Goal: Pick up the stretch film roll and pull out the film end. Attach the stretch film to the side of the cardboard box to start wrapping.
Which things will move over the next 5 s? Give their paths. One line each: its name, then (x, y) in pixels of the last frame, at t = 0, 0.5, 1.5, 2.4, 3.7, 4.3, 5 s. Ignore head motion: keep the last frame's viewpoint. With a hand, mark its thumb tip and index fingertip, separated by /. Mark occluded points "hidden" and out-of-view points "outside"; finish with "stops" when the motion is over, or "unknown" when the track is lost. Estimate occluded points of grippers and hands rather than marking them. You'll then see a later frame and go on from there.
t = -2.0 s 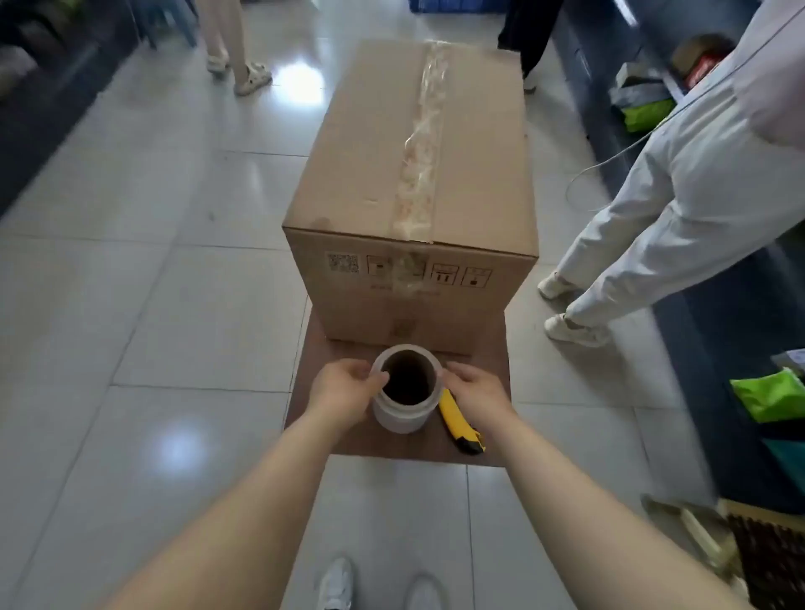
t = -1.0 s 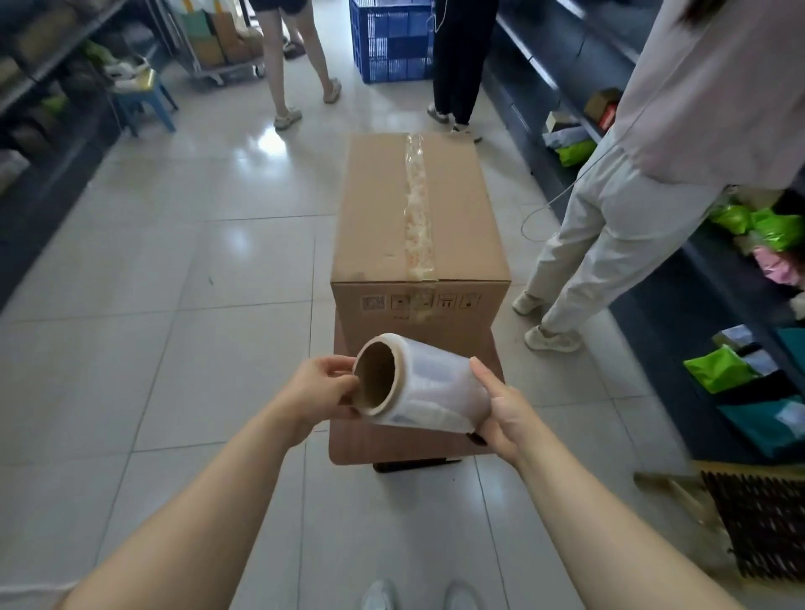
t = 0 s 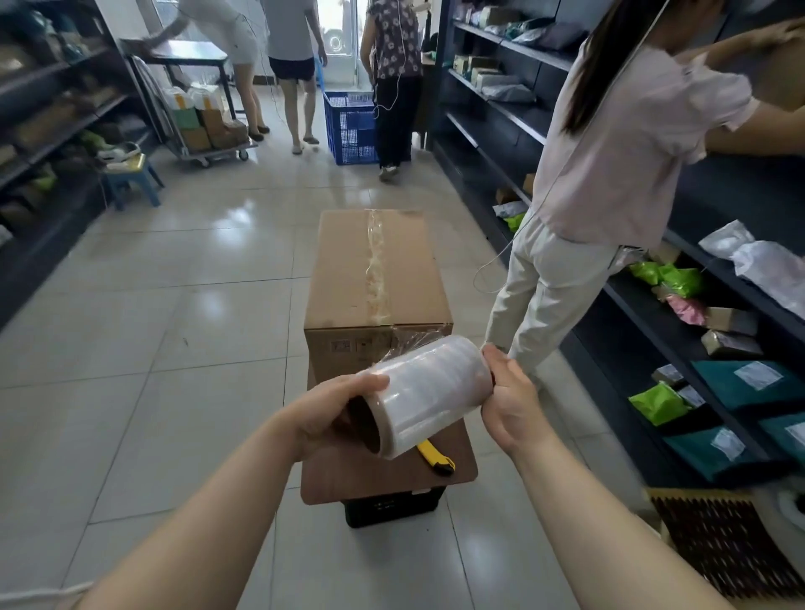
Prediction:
stretch film roll: (423, 395) (420, 381) (465, 373) (471, 375) (474, 382) (459, 393) (450, 379)
left hand: (393, 386)/(386, 398) (407, 330)/(396, 381) (408, 336)/(414, 344) (428, 346)/(434, 361) (406, 349)/(397, 351) (370, 375)/(369, 380) (358, 366)/(357, 373)
right hand: (480, 349)/(470, 345) (424, 427)/(436, 339) (494, 373)/(461, 351) (481, 370)/(459, 350) (475, 380)/(467, 353) (436, 396)/(465, 377) (420, 375)/(475, 369)

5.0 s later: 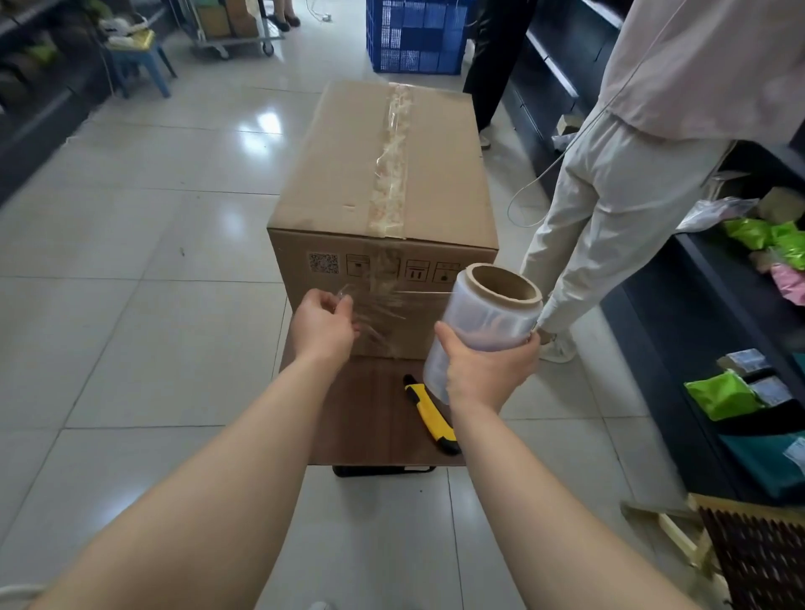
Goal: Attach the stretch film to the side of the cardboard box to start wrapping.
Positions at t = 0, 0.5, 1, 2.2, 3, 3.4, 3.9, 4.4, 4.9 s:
stretch film roll: (481, 333) (483, 330) (488, 326) (499, 321) (524, 307) (520, 289) (517, 285) (513, 281) (511, 280)
left hand: (344, 295)/(341, 306) (350, 278)/(347, 291) (353, 270)/(347, 284) (387, 268)/(393, 287) (386, 268)/(392, 289) (381, 268)/(391, 299) (408, 293)/(416, 305) (400, 291)/(412, 296) (479, 220)/(489, 228)
right hand: (435, 320)/(520, 323) (446, 320)/(522, 336) (446, 319)/(525, 337) (460, 313)/(533, 315) (497, 300)/(559, 297) (490, 282)/(547, 275) (495, 287)/(539, 265) (495, 285)/(532, 266) (495, 285)/(532, 263)

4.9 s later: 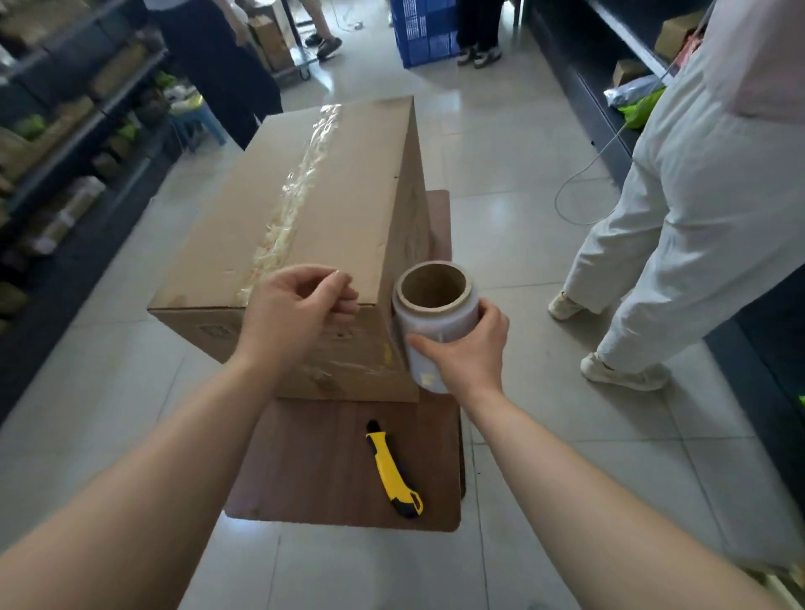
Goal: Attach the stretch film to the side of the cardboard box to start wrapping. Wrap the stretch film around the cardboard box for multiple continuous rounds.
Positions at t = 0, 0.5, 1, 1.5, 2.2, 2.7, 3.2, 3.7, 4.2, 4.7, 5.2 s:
stretch film roll: (435, 323) (438, 319) (449, 326) (447, 312) (451, 276) (453, 256) (458, 222) (458, 202) (455, 186) (452, 162) (446, 156)
left hand: (339, 276)/(351, 284) (473, 260)/(457, 296) (472, 282)/(467, 295) (481, 293)/(469, 298) (490, 258)/(458, 265) (490, 206)/(465, 232) (463, 222)/(450, 216) (482, 176)/(472, 171) (485, 142)/(472, 162) (473, 145)/(458, 139) (470, 120)/(463, 128)
right hand: (409, 335)/(469, 297) (404, 335)/(470, 297) (466, 314)/(473, 302) (479, 312)/(461, 323) (477, 307)/(459, 304) (485, 271)/(465, 271) (489, 238)/(468, 238) (482, 233)/(469, 225) (477, 206)/(462, 203) (478, 185)/(457, 189) (468, 172)/(456, 168)

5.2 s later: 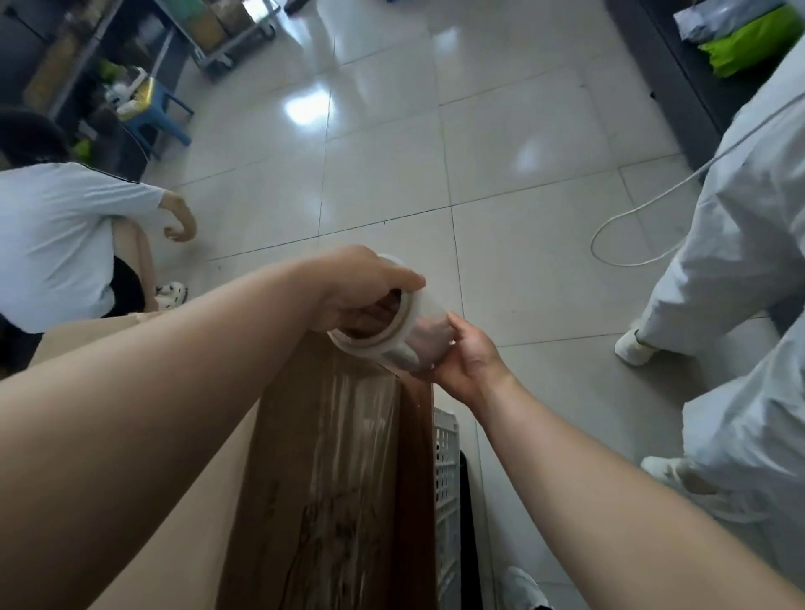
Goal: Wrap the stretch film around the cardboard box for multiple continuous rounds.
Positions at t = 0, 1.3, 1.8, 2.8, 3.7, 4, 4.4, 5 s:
stretch film roll: (398, 322) (317, 262) (274, 252) (213, 283) (155, 310) (149, 329) (126, 355) (115, 398)
left hand: (426, 284)/(415, 302) (323, 229)/(303, 240) (281, 232)/(259, 251) (217, 251)/(207, 276) (157, 285)/(149, 299) (112, 285)/(129, 318) (121, 323)/(110, 339) (68, 366)/(79, 397)
right hand: (447, 313)/(426, 304) (364, 254)/(346, 269) (322, 250)/(302, 262) (260, 276)/(248, 285) (187, 301)/(187, 324) (176, 311)/(178, 333) (164, 346)/(164, 360) (143, 379)/(153, 401)

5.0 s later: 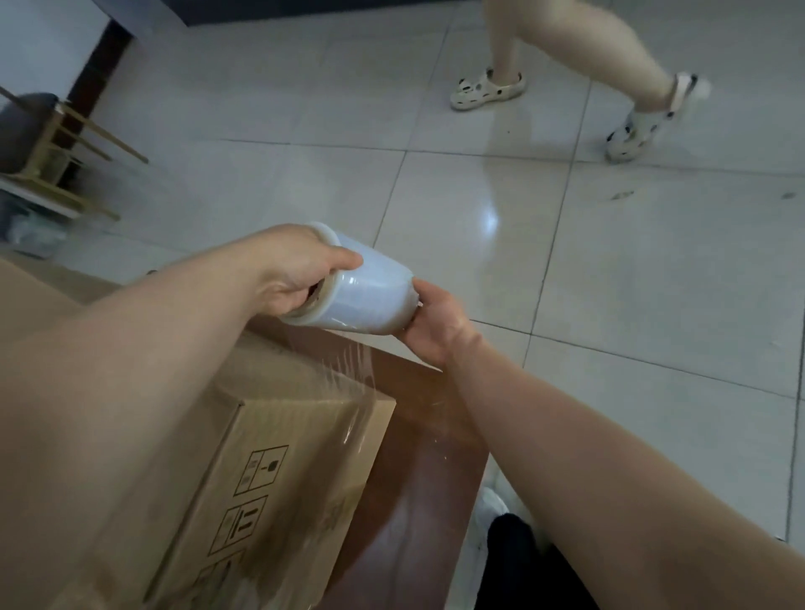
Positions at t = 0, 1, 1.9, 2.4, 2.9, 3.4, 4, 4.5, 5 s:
stretch film roll: (356, 284) (280, 254) (222, 249) (196, 256) (176, 256) (144, 251) (106, 252) (88, 268) (69, 280)
left hand: (363, 258)/(347, 256) (285, 255)/(264, 250) (216, 211)/(201, 255) (189, 229)/(181, 252) (147, 211)/(153, 233) (118, 190)/(127, 220) (99, 224)/(93, 238) (65, 228)/(65, 250) (17, 238)/(26, 250)
right hand: (406, 285)/(388, 288) (324, 242)/(315, 257) (269, 239)/(257, 248) (236, 239)/(233, 259) (225, 248)/(216, 262) (189, 242)/(186, 261) (150, 241)/(145, 257) (132, 260)/(134, 280) (108, 271)/(111, 290)

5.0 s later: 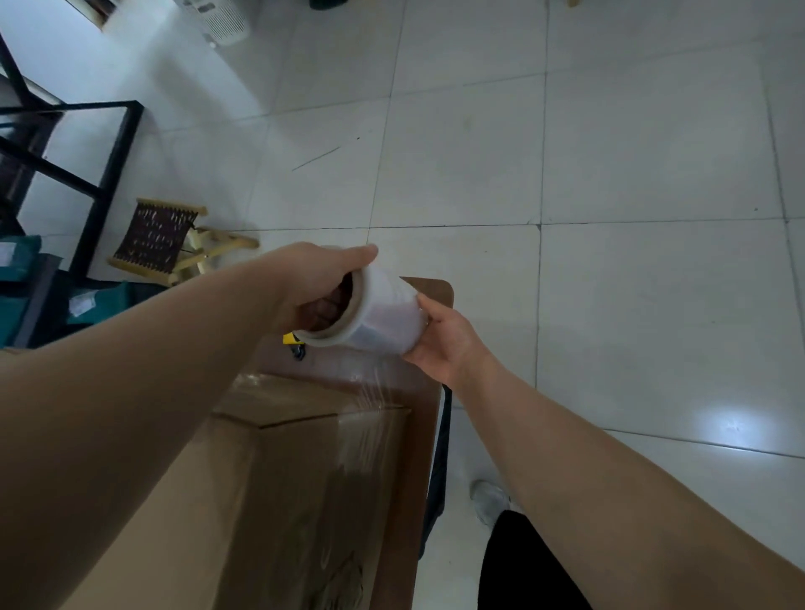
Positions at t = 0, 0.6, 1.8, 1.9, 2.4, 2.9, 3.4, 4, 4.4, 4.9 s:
stretch film roll: (365, 308) (311, 283) (216, 286) (210, 288) (181, 300) (158, 325) (128, 349) (109, 370) (90, 402) (81, 437)
left hand: (383, 254)/(362, 294) (320, 247)/(304, 263) (221, 269)/(201, 279) (217, 277)/(192, 277) (165, 266)/(150, 293) (118, 264)/(121, 312) (122, 325)/(107, 351) (70, 330)/(84, 366) (73, 363)/(67, 401) (19, 409)/(37, 436)
right hand: (413, 296)/(393, 296) (354, 266)/(334, 282) (265, 277)/(259, 294) (260, 278)/(259, 298) (238, 291)/(223, 302) (199, 302)/(193, 323) (174, 333)/(169, 346) (155, 352)/(149, 360) (126, 384)/(132, 398) (126, 412)/(134, 429)

